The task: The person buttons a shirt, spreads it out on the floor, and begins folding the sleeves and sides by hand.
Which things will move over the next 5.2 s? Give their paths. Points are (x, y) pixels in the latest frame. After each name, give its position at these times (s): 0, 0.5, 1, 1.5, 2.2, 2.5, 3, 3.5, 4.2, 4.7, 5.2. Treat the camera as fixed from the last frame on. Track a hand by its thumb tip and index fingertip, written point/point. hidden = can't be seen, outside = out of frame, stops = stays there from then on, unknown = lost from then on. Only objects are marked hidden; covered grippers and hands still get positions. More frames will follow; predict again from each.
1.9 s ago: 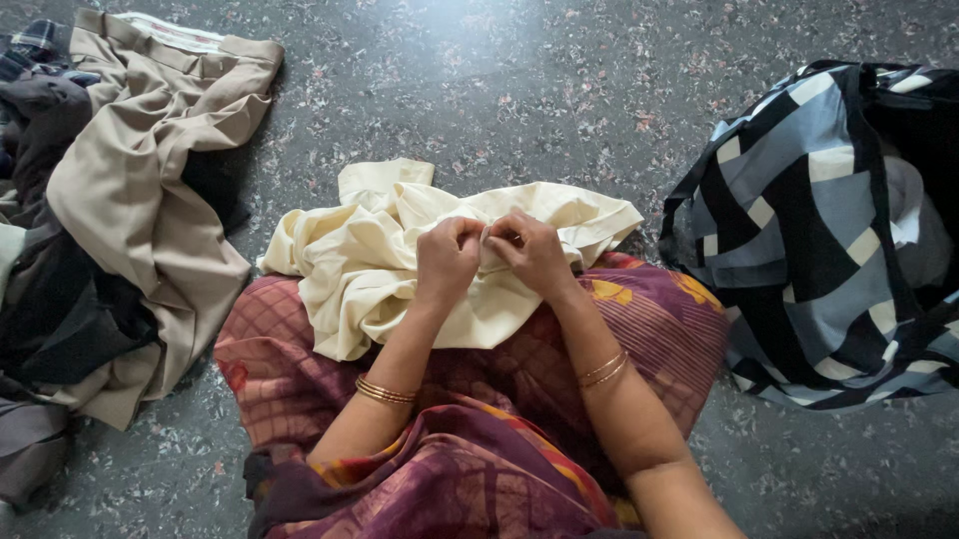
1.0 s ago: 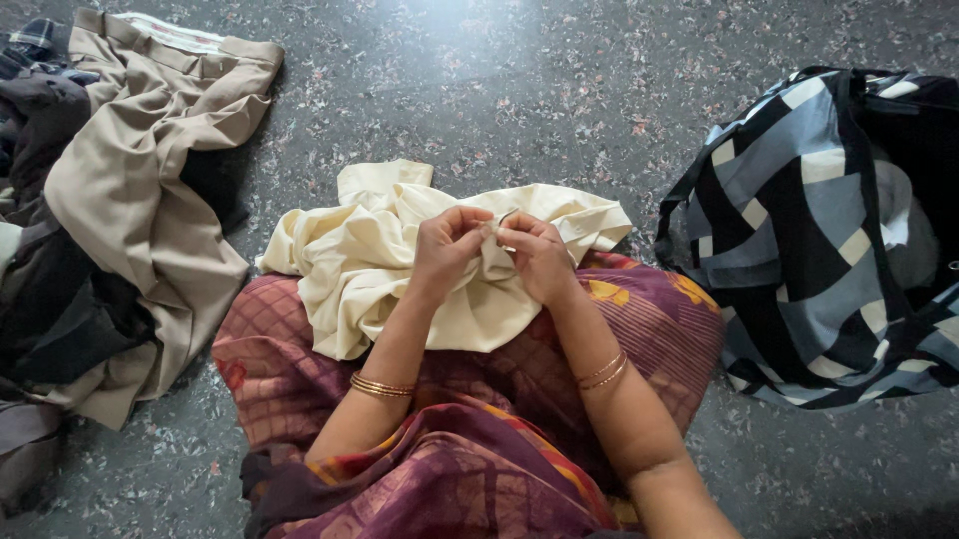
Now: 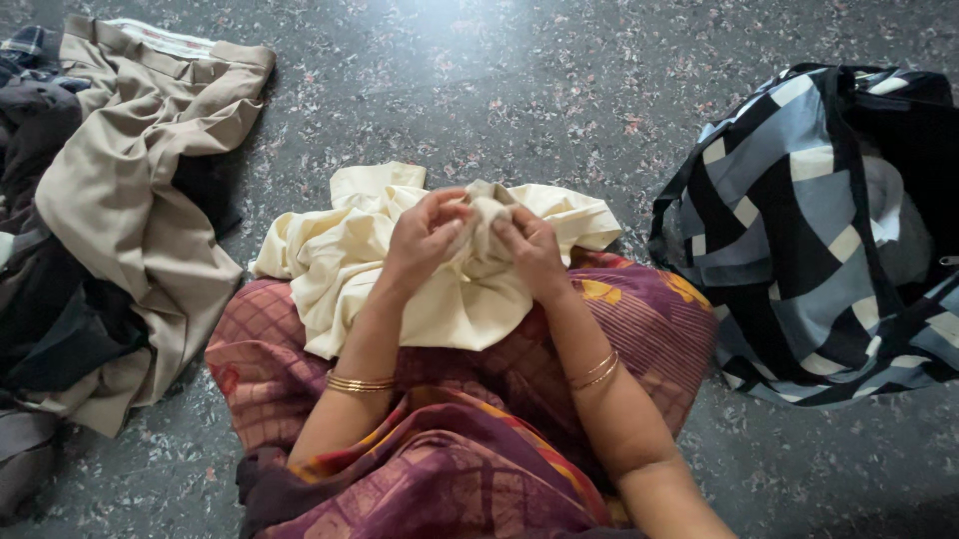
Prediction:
cream shirt: (427, 255) (430, 246) (431, 247) (416, 247) (416, 261) (421, 262) (448, 228) (469, 211) (470, 222) (448, 228) (441, 230)
left hand: (456, 226)/(465, 199) (471, 276)/(459, 273) (463, 228)/(455, 226) (470, 237)/(457, 241) (467, 248)/(460, 250) (456, 238)/(453, 239) (501, 112)/(500, 110) (515, 110)/(512, 112) (493, 116)/(502, 122) (477, 215)/(492, 202) (437, 187)/(437, 182)
right hand: (498, 222)/(487, 220) (491, 234)/(486, 230) (490, 235)/(489, 227) (476, 244)/(479, 233) (477, 248)/(476, 241) (478, 247)/(475, 236) (514, 129)/(522, 121) (526, 122)/(531, 113) (530, 137)/(513, 141) (489, 216)/(484, 214) (518, 192)/(515, 199)

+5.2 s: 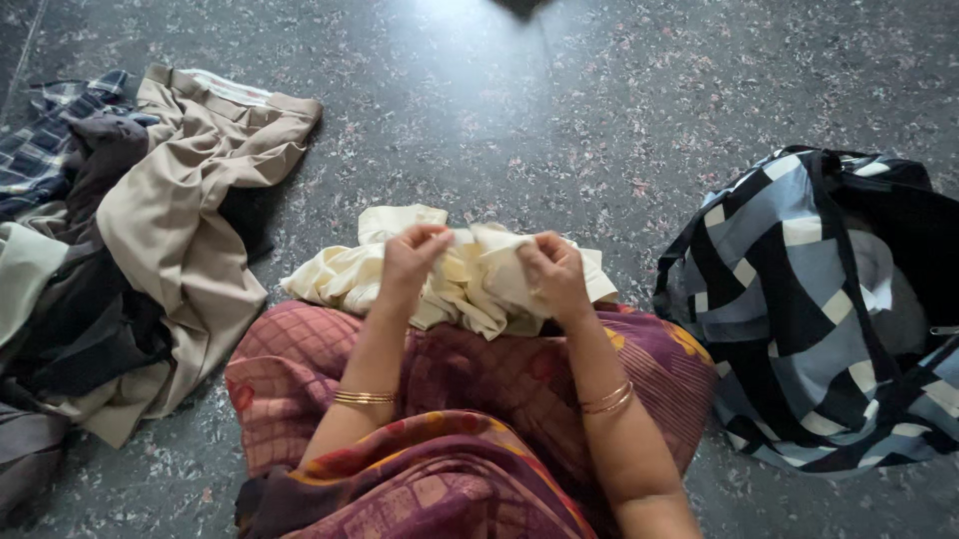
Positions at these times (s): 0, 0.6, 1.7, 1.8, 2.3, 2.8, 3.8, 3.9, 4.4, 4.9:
left hand: (449, 235)/(449, 230) (500, 259)/(501, 245) stops
right hand: (524, 245)/(521, 251) (514, 255)/(519, 254) (509, 268)/(509, 257) (518, 270)/(509, 258) (507, 268)/(507, 258) (505, 268)/(507, 259) (502, 269)/(504, 259) (501, 270)/(504, 261) (504, 269)/(504, 258) (513, 263)/(512, 260)

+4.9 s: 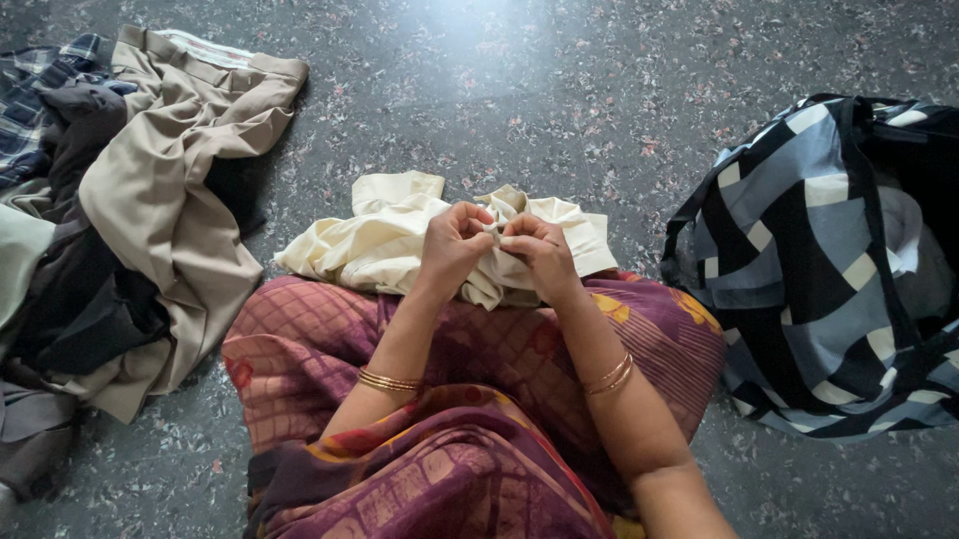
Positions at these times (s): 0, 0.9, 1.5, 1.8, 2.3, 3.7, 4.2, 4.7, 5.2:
left hand: (488, 237)/(489, 224) (485, 236)/(483, 223) (481, 231)/(483, 224) (494, 230)/(492, 216) (480, 248)/(475, 241) (465, 216)/(455, 212) (486, 228)/(489, 210) (494, 238)/(481, 238) (485, 234)/(478, 233)
right hand: (509, 239)/(508, 236) (501, 245)/(504, 236) (496, 234)/(497, 234) (495, 240)/(491, 232) (514, 218)/(509, 211) (497, 245)/(495, 238) (499, 241)/(496, 232) (507, 230)/(505, 227) (501, 241)/(497, 227)

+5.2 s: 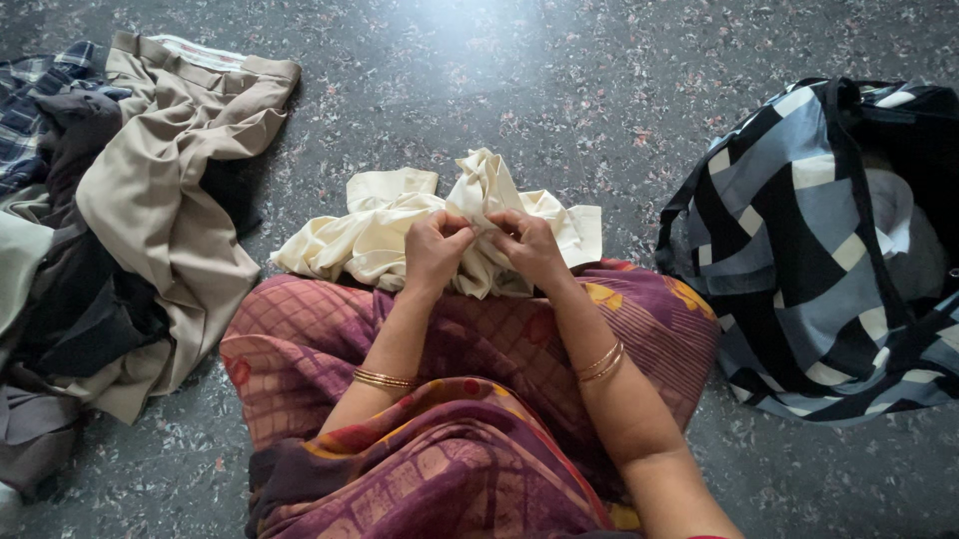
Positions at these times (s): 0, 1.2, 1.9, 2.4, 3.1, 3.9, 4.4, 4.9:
cream shirt: (447, 228) (431, 228) stops

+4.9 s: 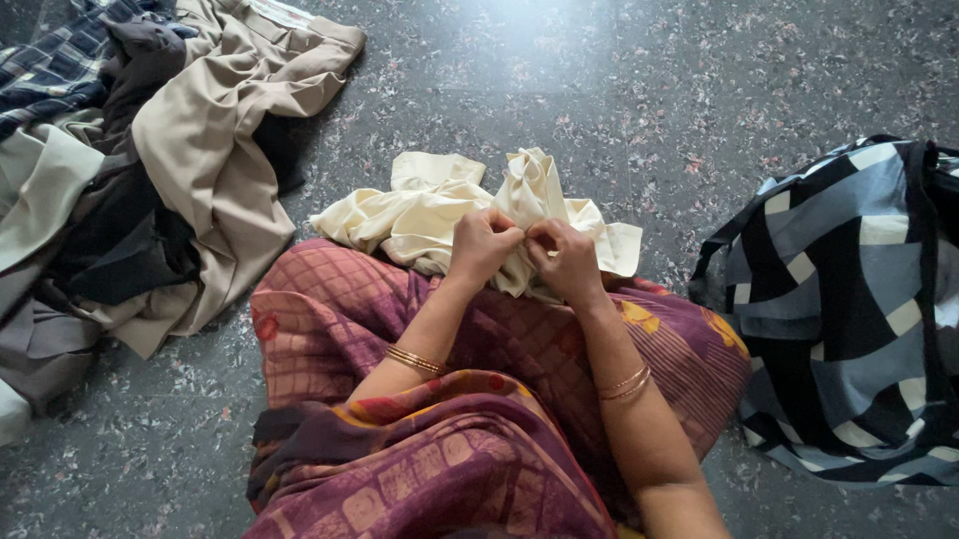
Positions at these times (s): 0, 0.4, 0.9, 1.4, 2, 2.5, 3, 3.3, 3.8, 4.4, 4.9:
cream shirt: (479, 222) (477, 221) (477, 221) (471, 219) (477, 216) (475, 215) (461, 218) (451, 223) stops
left hand: (516, 231)/(511, 228) (516, 228)/(516, 222) (515, 227)/(512, 212) (520, 234)/(518, 212) (518, 230)/(537, 201) (481, 205)/(479, 205) (476, 195)/(472, 196) (525, 222)/(525, 221) (528, 230)/(529, 218) (527, 236)/(531, 217) (508, 222)/(504, 218)
right hand: (529, 241)/(533, 231) (531, 238)/(532, 234) (529, 234)/(533, 226) (537, 233)/(532, 230) (544, 220)/(536, 217) (546, 216)/(539, 214) (527, 241)/(525, 240) (536, 224)/(534, 221) (536, 220)/(538, 219) (538, 219)/(540, 218) (518, 229)/(527, 225)

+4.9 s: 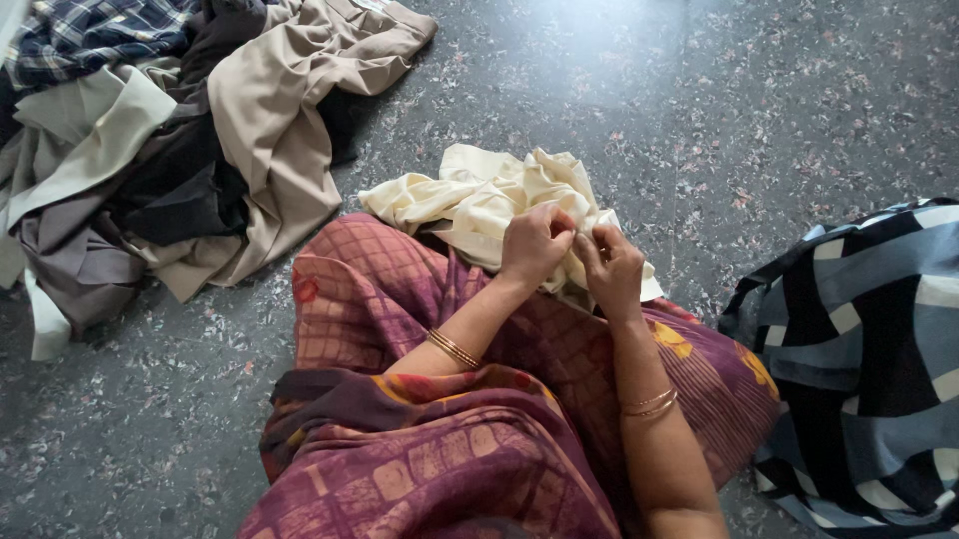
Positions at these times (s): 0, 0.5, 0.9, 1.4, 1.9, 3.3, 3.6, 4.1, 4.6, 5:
left hand: (570, 228)/(566, 223) (570, 233)/(574, 229) (569, 233)/(570, 229) (555, 234)/(560, 231) (571, 236)/(565, 234) (576, 223)/(577, 218) (556, 237)/(559, 224) (520, 181)/(514, 179) (593, 229)/(585, 225) (590, 234)/(587, 223)
right hand: (579, 237)/(588, 234) (581, 236)/(586, 231) (579, 237)/(587, 234) (579, 242)/(578, 230) (571, 248)/(577, 242) (571, 252)/(571, 235) (600, 227)/(596, 221) (593, 245)/(595, 238) (597, 237)/(589, 235) (598, 232)/(595, 227)

